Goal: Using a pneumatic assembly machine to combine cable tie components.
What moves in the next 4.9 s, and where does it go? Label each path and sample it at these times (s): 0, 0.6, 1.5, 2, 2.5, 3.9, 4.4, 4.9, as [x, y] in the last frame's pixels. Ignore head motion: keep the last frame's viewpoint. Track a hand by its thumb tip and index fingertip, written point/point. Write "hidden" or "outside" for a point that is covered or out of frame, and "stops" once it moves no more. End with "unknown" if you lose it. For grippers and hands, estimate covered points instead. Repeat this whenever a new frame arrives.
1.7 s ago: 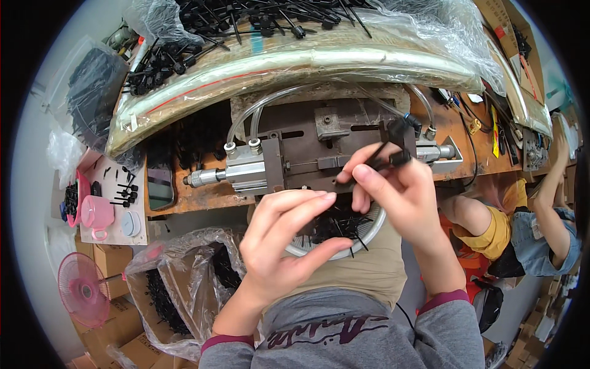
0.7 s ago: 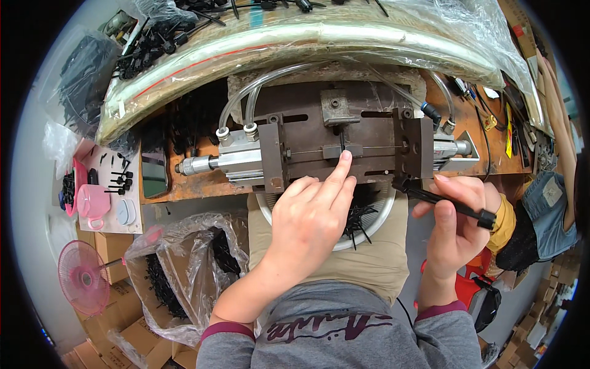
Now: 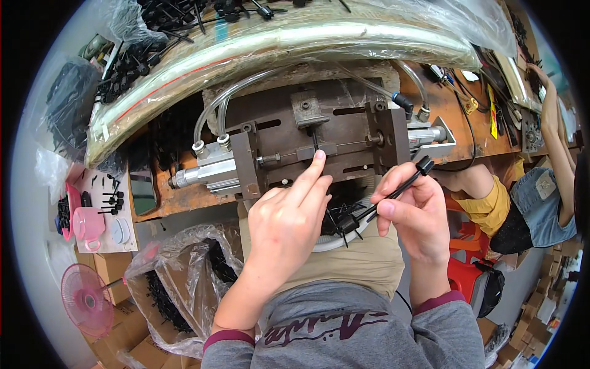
white plastic basket of black parts: [339, 210] [339, 210] [339, 210] [339, 210] [339, 210] [339, 210] [300, 218] [309, 210]
black plastic pin with head: [364, 214] [318, 160] [317, 145] hidden hidden hidden hidden hidden
black plastic pin with head: [404, 186] [416, 185] [364, 185] [319, 150] [315, 143] hidden hidden hidden
left hand: [325, 206]/[327, 180] [321, 213]/[322, 193] [327, 200]/[324, 184] [345, 261]/[339, 244] [343, 265]/[336, 250] [334, 261]/[330, 253] [306, 260]/[304, 252] [268, 216]/[239, 199]
right hand: [383, 205]/[386, 186] [403, 188]/[385, 166] [355, 223]/[364, 205] [333, 202]/[332, 191] [327, 198]/[328, 183] outside [352, 193]/[341, 173] [348, 233]/[342, 231]

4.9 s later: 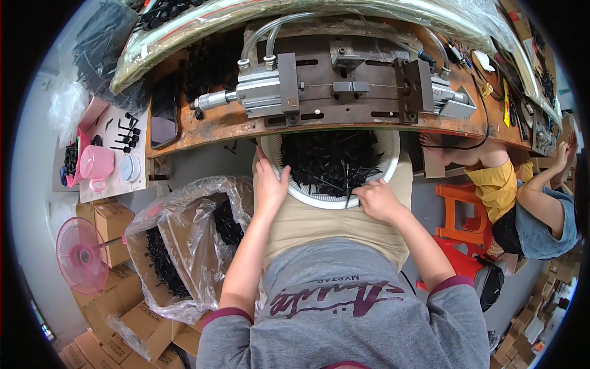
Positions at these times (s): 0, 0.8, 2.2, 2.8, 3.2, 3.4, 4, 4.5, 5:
white plastic basket of black parts: [329, 164] [334, 163] [340, 150] stops
bunch of black plastic pins: hidden hidden outside outside outside outside [372, 109] [363, 155] [323, 153]
left hand: [286, 170]/[259, 149] [287, 184]/[264, 162] [329, 201]/[325, 176] [341, 206]/[338, 178] [367, 213]/[375, 183] [367, 218]/[376, 195] [376, 147]/[352, 75] [366, 172]/[363, 135] [323, 144]/[342, 140]
right hand: [363, 197]/[357, 195] [339, 185]/[333, 167] outside outside outside outside [357, 118]/[354, 110] [391, 109]/[374, 108] [362, 138]/[364, 114]

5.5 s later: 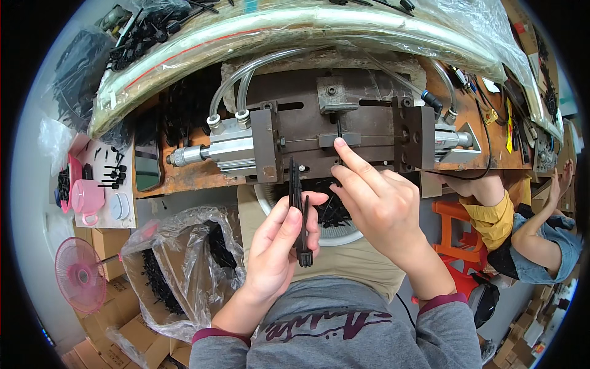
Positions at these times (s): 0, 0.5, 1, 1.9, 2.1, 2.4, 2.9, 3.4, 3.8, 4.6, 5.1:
bunch of black plastic pins: [300, 214] [303, 211] [316, 203] [297, 211] [309, 202] [302, 206] [301, 205] [310, 202] hidden hidden hidden
black plastic pin with head: hidden hidden [358, 169] [341, 155] [341, 155] hidden hidden hidden hidden hidden hidden
black plastic pin with head: hidden hidden hidden hidden hidden [349, 167] [339, 134] [338, 166] hidden hidden hidden
black plastic pin with head: hidden hidden hidden hidden hidden hidden hidden hidden [281, 197] [300, 185] [331, 138]
left hand: [292, 207]/[318, 194] [297, 204]/[322, 192] [314, 208]/[331, 195] [267, 195]/[318, 199] [277, 194]/[331, 187] [296, 200]/[326, 189] [293, 206]/[320, 188] [304, 202]/[336, 190] [306, 209]/[315, 188] [300, 240]/[286, 198] [337, 203]/[338, 181]
right hand: [349, 189]/[346, 173] [335, 207]/[339, 187] [347, 215]/[355, 195] [326, 243]/[331, 221] [330, 260]/[320, 235] [351, 211]/[353, 190] [352, 191]/[349, 177] [340, 256]/[327, 244] [353, 199]/[350, 182] [351, 190]/[346, 171] outside

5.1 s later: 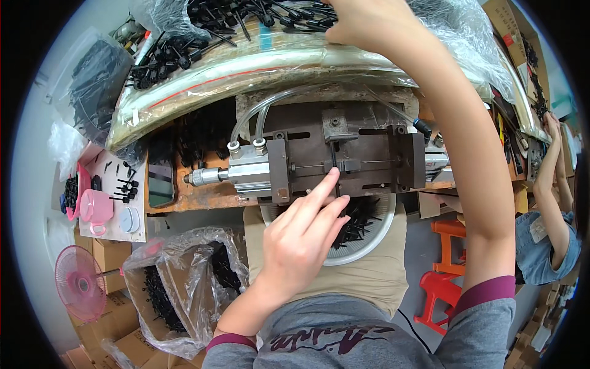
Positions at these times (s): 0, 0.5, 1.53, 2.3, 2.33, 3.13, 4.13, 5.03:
black plastic pin with head: [334, 164] [342, 156] [345, 170] hidden hidden hidden hidden hidden
bunch of black plastic pins: hidden [334, 13] outside [377, 203] [378, 204] [404, 225] [394, 223] [410, 222]
black plastic pin with head: hidden hidden hidden hidden hidden [341, 165] [344, 183] hidden
black plastic pin with head: hidden hidden hidden hidden hidden hidden [382, 216] [341, 160]
left hand: [339, 222]/[340, 202] [345, 211]/[344, 197] [353, 227]/[352, 213] [344, 235]/[357, 213] [344, 237]/[358, 215] [340, 217]/[343, 201] [360, 267]/[372, 247] [339, 217]/[342, 195]
right hand: [338, 26]/[344, 15] [346, 24]/[348, 16] outside [374, 173]/[362, 189] [374, 174]/[362, 191] [395, 212]/[390, 218] [376, 213]/[375, 217] [411, 203]/[403, 220]

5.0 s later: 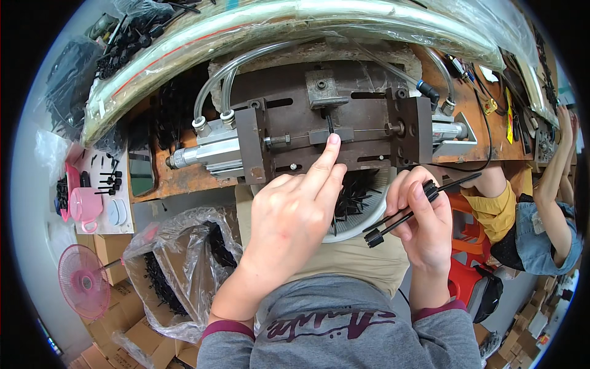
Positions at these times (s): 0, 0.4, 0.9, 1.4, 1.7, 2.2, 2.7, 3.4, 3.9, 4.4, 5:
bunch of black plastic pins: [415, 205] [412, 203] [436, 198] [413, 229] [386, 235] hidden hidden hidden hidden hidden hidden
black plastic pin with head: [331, 129] [334, 159] hidden hidden hidden hidden hidden hidden hidden hidden hidden
black plastic pin with head: hidden hidden [332, 136] [331, 129] [333, 150] hidden hidden hidden hidden hidden hidden
black plastic pin with head: hidden hidden hidden hidden hidden [442, 225] [440, 203] [335, 141] [331, 129] [334, 155] hidden
left hand: [332, 195]/[334, 170] [360, 270]/[375, 250] [336, 195]/[335, 178] [342, 192]/[338, 172] [376, 247]/[382, 222] [331, 194]/[337, 173] [334, 190]/[335, 171] [334, 202]/[334, 183] [335, 190]/[336, 173] [341, 220]/[341, 203] [325, 260]/[324, 233]
right hand: [416, 182]/[406, 201] [418, 176]/[404, 197] [429, 194]/[418, 166] [401, 202]/[403, 172] [368, 208]/[372, 178] [426, 213]/[398, 231] [435, 200]/[401, 221] [406, 213]/[374, 182] [400, 207]/[390, 184] outside outside

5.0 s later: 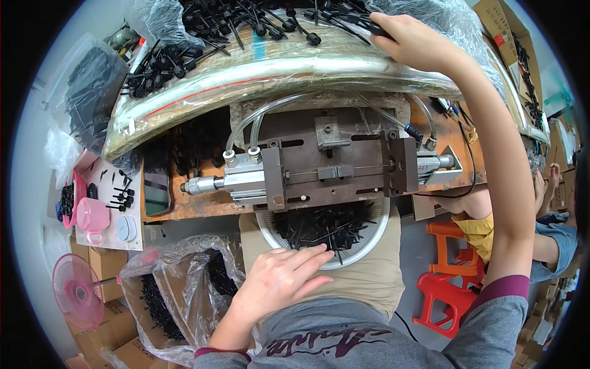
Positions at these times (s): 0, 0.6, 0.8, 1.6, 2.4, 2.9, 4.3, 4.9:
bunch of black plastic pins: [373, 28] [362, 233] [377, 212] [414, 207] [413, 215] [407, 223] [403, 225] [411, 225]
black plastic pin with head: hidden hidden [332, 228] [336, 166] hidden hidden hidden hidden
black plastic pin with head: hidden hidden hidden hidden hidden hidden [385, 238] [337, 173]
left hand: [328, 279]/[328, 255] [327, 231]/[337, 213] [317, 247]/[324, 217] [339, 218]/[340, 201] [340, 226]/[342, 210] [341, 217]/[339, 201] [346, 223]/[345, 205] [340, 223]/[338, 208]
right hand: [374, 37]/[373, 18] [375, 244]/[372, 231] [385, 223]/[378, 214] [406, 203]/[388, 216] [405, 201]/[370, 219] [401, 211]/[388, 222] [390, 219]/[383, 227] [417, 200]/[377, 236]

